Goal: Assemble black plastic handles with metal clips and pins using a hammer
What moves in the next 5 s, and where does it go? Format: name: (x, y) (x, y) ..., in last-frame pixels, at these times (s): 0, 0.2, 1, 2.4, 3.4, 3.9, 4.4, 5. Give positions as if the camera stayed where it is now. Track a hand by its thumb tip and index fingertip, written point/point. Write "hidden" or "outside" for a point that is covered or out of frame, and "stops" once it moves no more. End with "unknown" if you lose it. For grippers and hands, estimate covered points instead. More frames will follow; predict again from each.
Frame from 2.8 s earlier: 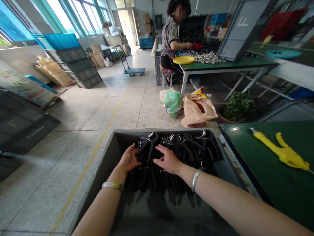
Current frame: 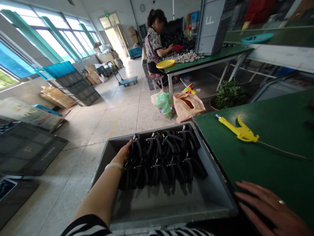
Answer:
left hand: (133, 140)/(135, 145) (137, 137)/(140, 141) (137, 138)/(132, 140) (138, 142)/(137, 148) (139, 143)/(139, 152) (138, 141)/(142, 148) unknown

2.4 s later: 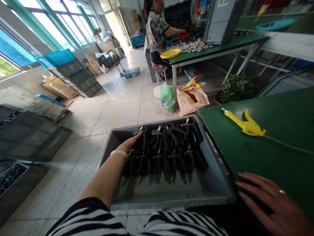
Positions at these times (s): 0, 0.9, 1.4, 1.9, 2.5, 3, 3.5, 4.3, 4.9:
right hand: (243, 200)/(236, 184) (243, 199)/(236, 184) (242, 198)/(236, 184) (242, 197)/(235, 183) (242, 197)/(234, 183) outside unknown

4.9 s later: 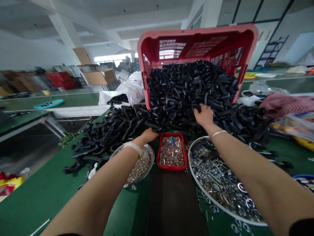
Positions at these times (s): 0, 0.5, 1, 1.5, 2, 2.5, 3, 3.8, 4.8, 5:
black plastic handle: hidden hidden hidden (181, 135) outside (179, 217) (228, 228) outside (190, 223) (189, 224)
silver metal clip: hidden hidden hidden hidden hidden hidden outside (231, 235) (216, 224) (215, 225)
left hand: (157, 134)/(155, 128) (154, 127)/(153, 125) unknown
right hand: (191, 111)/(194, 109) (152, 124)/(153, 125) (168, 122)/(172, 120) (187, 144)/(182, 131) outside outside outside outside/(223, 222) (221, 223)/(219, 212) (218, 219)/(219, 214)

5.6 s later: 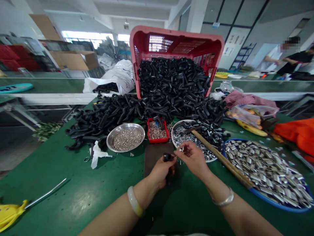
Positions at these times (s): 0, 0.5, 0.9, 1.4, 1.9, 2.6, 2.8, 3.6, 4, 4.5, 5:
black plastic handle: (168, 167) (168, 168) (168, 169) (163, 160) (164, 161) (164, 160) (164, 161) (164, 160) (161, 159) (159, 154) (162, 155)
silver metal clip: (181, 149) (175, 150) (173, 156) (165, 145) (167, 146) (167, 148) (168, 148) (165, 147) (164, 143) (158, 140) (160, 140)
adjusting screw with black knob: hidden hidden hidden hidden hidden hidden hidden (186, 130) (166, 149) (162, 150) (168, 148)
left hand: (178, 158)/(174, 158) (175, 162)/(173, 161) (179, 168)/(176, 163) (164, 144)/(169, 150) (165, 145)/(170, 151) (165, 145)/(170, 152) (165, 145)/(169, 151) (167, 145)/(168, 149) (162, 145)/(166, 151) (160, 147)/(165, 149) (167, 145)/(165, 147)
right hand: (176, 152)/(181, 149) (170, 153)/(174, 149) (170, 148)/(173, 151) (194, 151)/(191, 149) unknown

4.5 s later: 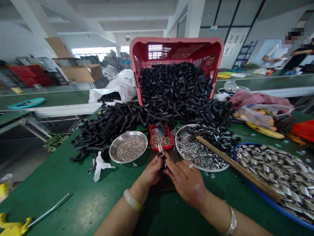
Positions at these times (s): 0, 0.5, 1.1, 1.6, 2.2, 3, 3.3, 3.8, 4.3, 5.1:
black plastic handle: (162, 165) (165, 165) (163, 167) (161, 169) (168, 164) (165, 164) (162, 165) (163, 165) (166, 166) (164, 164)
silver metal clip: (160, 149) (163, 149) (161, 152) (162, 153) (167, 154) (176, 162) (171, 162) (172, 162) (174, 162) (177, 162)
adjusting screw with black knob: (165, 161) (171, 157) (170, 157) (169, 157) (174, 164) (168, 168) (167, 167) (169, 166) (170, 168) (169, 169)
left hand: (162, 158)/(168, 159) (170, 154)/(169, 156) (167, 152)/(166, 156) (167, 153)/(165, 157) (178, 166)/(170, 161) (169, 174)/(167, 154) (167, 173)/(166, 161) (167, 170)/(167, 165) (170, 176)/(165, 159) (160, 138)/(159, 139)
right hand: (169, 172)/(164, 160) (174, 157)/(171, 152) (171, 153)/(173, 160) (171, 157)/(173, 161) (177, 157)/(177, 175) (180, 165)/(177, 160) (175, 163)/(170, 158) (177, 164)/(171, 160) (177, 164)/(176, 162) (229, 160)/(229, 155)

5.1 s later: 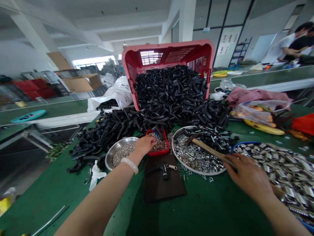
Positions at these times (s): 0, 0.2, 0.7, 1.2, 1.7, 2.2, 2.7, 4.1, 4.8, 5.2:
black plastic handle: (158, 170) (158, 170) (158, 170) (162, 173) (159, 173) (159, 172) (159, 170) (169, 184) (167, 171) (168, 168)
silver metal clip: (173, 167) (173, 167) (173, 167) (173, 168) (172, 168) (172, 167) (171, 167) (175, 163) (175, 156) (171, 151)
small metal pin: (155, 141) (155, 147) (164, 162) (166, 166) (164, 166) hidden hidden hidden hidden hidden
wooden-handled hammer: (223, 159) (223, 159) (224, 161) (225, 161) (200, 179) (192, 187) (198, 174) (224, 161) stops
curved black plastic handle: hidden hidden hidden hidden hidden hidden hidden (113, 128) (158, 157) (159, 166)
left hand: (156, 143)/(154, 144) (155, 146)/(154, 147) (164, 160)/(164, 160) (167, 164)/(166, 165) (165, 184)/(161, 164) (165, 182)/(160, 164) (166, 182)/(161, 164) (117, 129)/(112, 126) (159, 151)/(164, 151) (156, 150)/(166, 152)
right hand: (226, 163)/(226, 157) (226, 164)/(226, 156) (224, 165)/(225, 156) (225, 163)/(225, 158) (214, 194)/(204, 172) (211, 200)/(197, 179) (209, 191)/(201, 171) (168, 166)/(171, 168) (169, 158)/(171, 159) (165, 155)/(168, 155)

